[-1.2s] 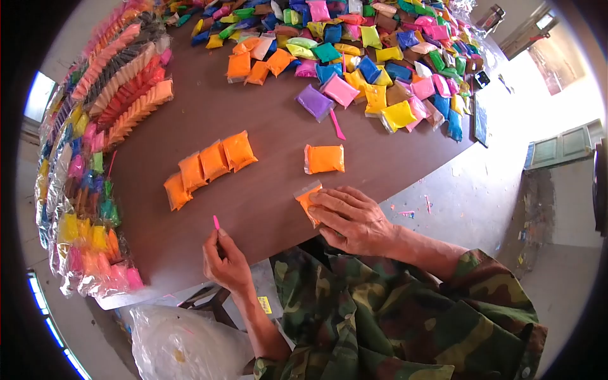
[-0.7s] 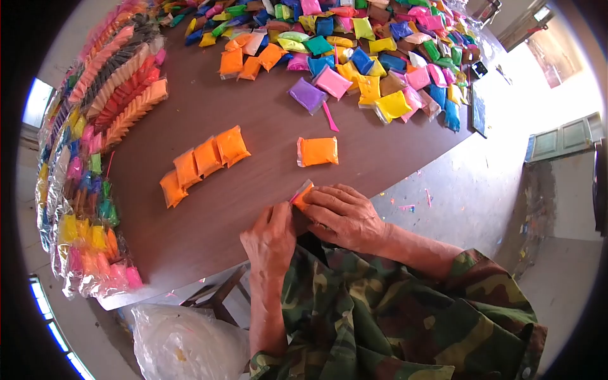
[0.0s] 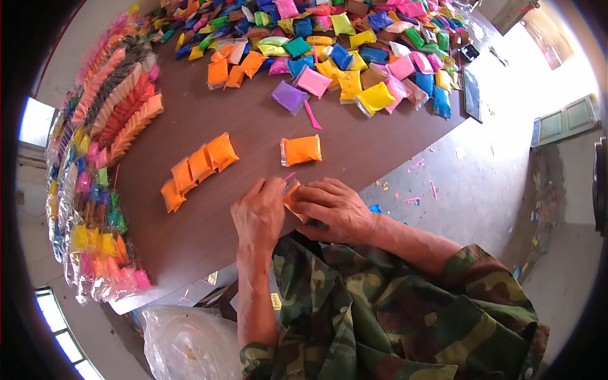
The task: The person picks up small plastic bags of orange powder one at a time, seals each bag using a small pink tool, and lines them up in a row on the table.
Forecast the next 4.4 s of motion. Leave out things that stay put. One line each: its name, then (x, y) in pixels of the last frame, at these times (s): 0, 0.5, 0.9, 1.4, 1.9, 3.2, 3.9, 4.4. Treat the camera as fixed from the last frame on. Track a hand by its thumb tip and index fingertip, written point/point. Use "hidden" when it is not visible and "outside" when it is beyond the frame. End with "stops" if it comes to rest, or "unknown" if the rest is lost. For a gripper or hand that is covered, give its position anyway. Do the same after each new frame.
small pink plastic tool: (288, 178) (282, 219) (286, 222) (266, 222) (283, 227) (202, 225) stops
small bag of orange powder: (297, 199) (296, 203) (295, 205) (295, 206) (294, 205) (243, 140) stops
small bag of orange powder: (301, 150) (301, 150) (301, 150) (301, 150) (301, 150) (301, 150) (296, 143) (300, 170)
left hand: (282, 186)/(279, 184) (282, 227)/(279, 227) (282, 231)/(280, 234) (268, 230)/(267, 233) (286, 231)/(283, 233) (206, 230)/(204, 231) stops
right hand: (305, 222)/(297, 206) (304, 220)/(294, 206) (303, 223)/(292, 206) (306, 231)/(291, 205) (307, 232)/(291, 205) (248, 152)/(237, 136) (249, 168)/(241, 136) (300, 194)/(292, 169)

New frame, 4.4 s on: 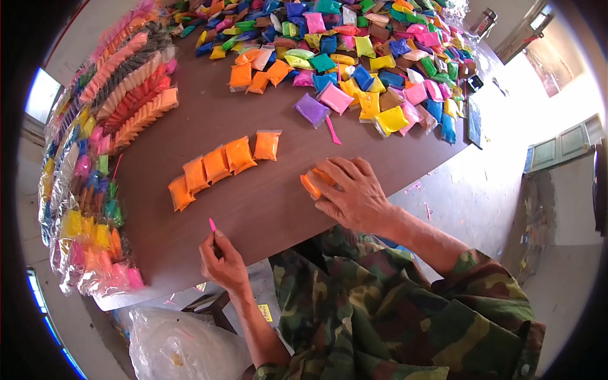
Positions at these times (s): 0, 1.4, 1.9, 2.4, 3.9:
small pink plastic tool: (213, 226) (213, 226) (226, 224) (316, 208) (313, 192)
small bag of orange powder: (318, 181) (328, 201) (326, 196) (332, 196) (332, 195)
left hand: (215, 233)/(213, 233) (216, 231)/(215, 233) (229, 231)/(227, 230) (311, 215)/(310, 212) (309, 201)/(307, 207)
right hand: (318, 204)/(312, 179) (320, 207)/(318, 191) (326, 221)/(320, 203) (334, 215)/(332, 203) (334, 211)/(334, 204)

